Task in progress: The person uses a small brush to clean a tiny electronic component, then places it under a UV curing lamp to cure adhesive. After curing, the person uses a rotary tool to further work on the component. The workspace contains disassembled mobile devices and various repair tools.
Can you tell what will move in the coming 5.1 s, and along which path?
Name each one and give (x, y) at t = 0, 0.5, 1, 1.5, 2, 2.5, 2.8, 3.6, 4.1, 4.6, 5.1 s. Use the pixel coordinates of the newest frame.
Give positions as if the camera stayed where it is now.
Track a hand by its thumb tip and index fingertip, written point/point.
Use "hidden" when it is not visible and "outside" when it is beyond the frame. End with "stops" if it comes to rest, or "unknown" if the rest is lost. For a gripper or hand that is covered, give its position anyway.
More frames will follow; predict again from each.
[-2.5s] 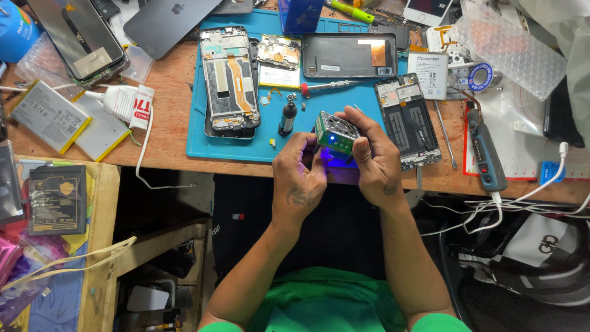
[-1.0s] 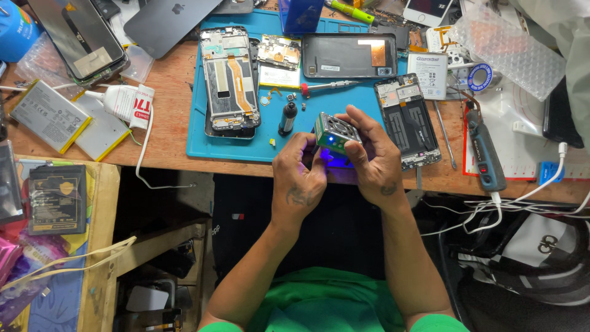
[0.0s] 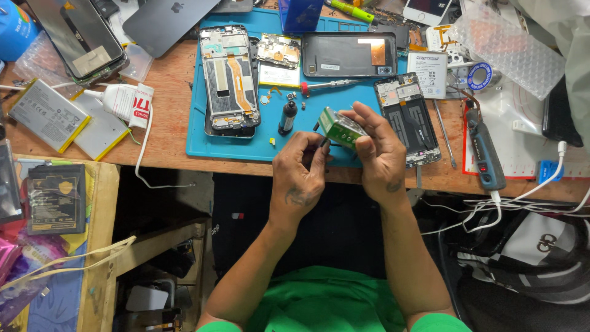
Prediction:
green UV curing lamp with fan: (341, 129) (366, 114) (321, 162) (161, 137) stops
tiny thin black component: (324, 142) (333, 148) (328, 148) (323, 149) (323, 149) (332, 157) (330, 155) (328, 161) (328, 161) (331, 160) (336, 157)
left hand: (328, 144)/(328, 145) (325, 146)/(327, 146) (295, 147)/(314, 142) (318, 150)/(316, 150) (318, 149)/(316, 149) (322, 156)/(324, 157) (323, 155)/(324, 156) (324, 158)/(324, 159) (327, 159)/(327, 161) (328, 159)/(328, 161) (332, 157)/(331, 155)
right hand: (362, 143)/(356, 106) (383, 134)/(379, 99) (287, 217)/(325, 115) (184, 158)/(140, 110) (157, 167)/(108, 105) (355, 159)/(360, 144) (335, 167)/(343, 151) (333, 169)/(336, 158) (332, 169)/(334, 160) (335, 169)/(337, 159) (337, 163)/(343, 155)

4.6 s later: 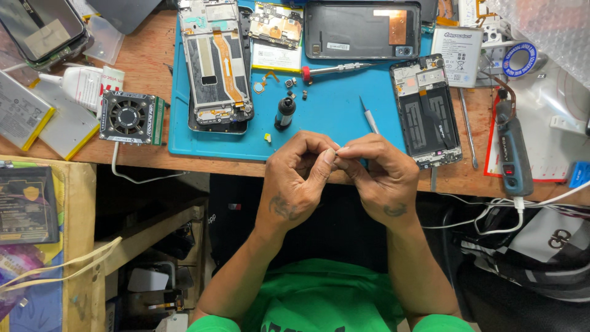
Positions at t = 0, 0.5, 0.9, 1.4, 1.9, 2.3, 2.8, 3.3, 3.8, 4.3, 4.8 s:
grey-blue rotary tool: (512, 146) (512, 146) (512, 146) (512, 146) (512, 146) (512, 146) (512, 146) (514, 156) (579, 211) (449, 124) (474, 97)
white charging cable: (519, 225) (519, 225) (514, 220) (509, 213) (528, 211) (531, 210) (540, 204) hidden hidden hidden hidden
left hand: (333, 152)/(333, 154) (338, 150)/(336, 146) (337, 149)/(339, 146) (339, 149)/(339, 147) (340, 149)/(341, 147) (340, 151)/(340, 150) (340, 150)/(341, 147) (335, 148)/(335, 148) (335, 151)/(334, 149) (328, 145)/(326, 142) (327, 148)/(326, 148)
right hand: (340, 162)/(344, 151) (343, 155)/(350, 147) (476, 169)/(490, 163) (513, 197)/(533, 199) (531, 198)/(543, 196) (535, 199)/(546, 199) (534, 204)/(562, 203) (508, 176)/(531, 169) outside (510, 114)/(457, 96) (545, 89)/(482, 67)

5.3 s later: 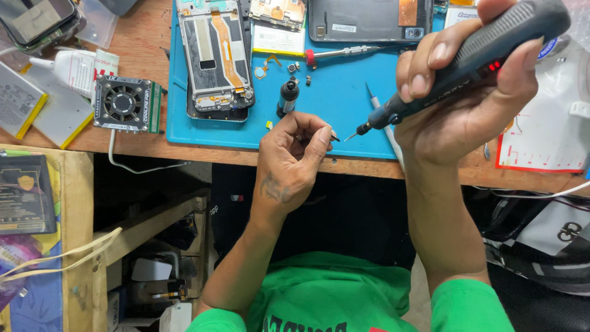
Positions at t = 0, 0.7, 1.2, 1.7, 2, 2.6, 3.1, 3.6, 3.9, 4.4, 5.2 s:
grey-blue rotary tool: (466, 69) (451, 69) (453, 69) (454, 68) (451, 69) stops
right hand: (540, 62)/(475, 39) (523, 55)/(461, 37) (527, 54)/(464, 35) (530, 54)/(468, 33) (530, 55)/(468, 31) (524, 55)/(467, 31) (525, 54)/(467, 31) (527, 54)/(471, 29) (527, 55)/(471, 27) (528, 57)/(475, 27) (527, 60)/(477, 29)

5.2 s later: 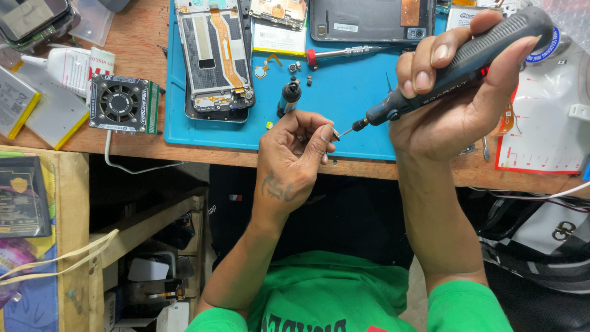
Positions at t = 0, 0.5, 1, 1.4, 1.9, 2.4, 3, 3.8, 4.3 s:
tiny thin black component: (336, 136) (335, 137) (336, 136) (333, 135) (320, 137) stops
grey-blue rotary tool: (454, 71) (454, 73) (474, 85) (508, 142) (443, 193) (409, 191) (397, 200) (389, 203) (390, 204)
left hand: (332, 127)/(333, 129) (331, 127)/(333, 129) (329, 130)/(332, 130) (324, 134)/(323, 130) (316, 150)/(310, 143) (315, 143)/(307, 130) (312, 144)/(312, 135) stops
right hand: (532, 60)/(481, 27) (532, 62)/(480, 28) (564, 51)/(509, 21) outside/(551, 84) (412, 190)/(449, 170) (375, 184)/(407, 165) (364, 191)/(396, 175) (355, 192)/(389, 177) (357, 191)/(389, 177)

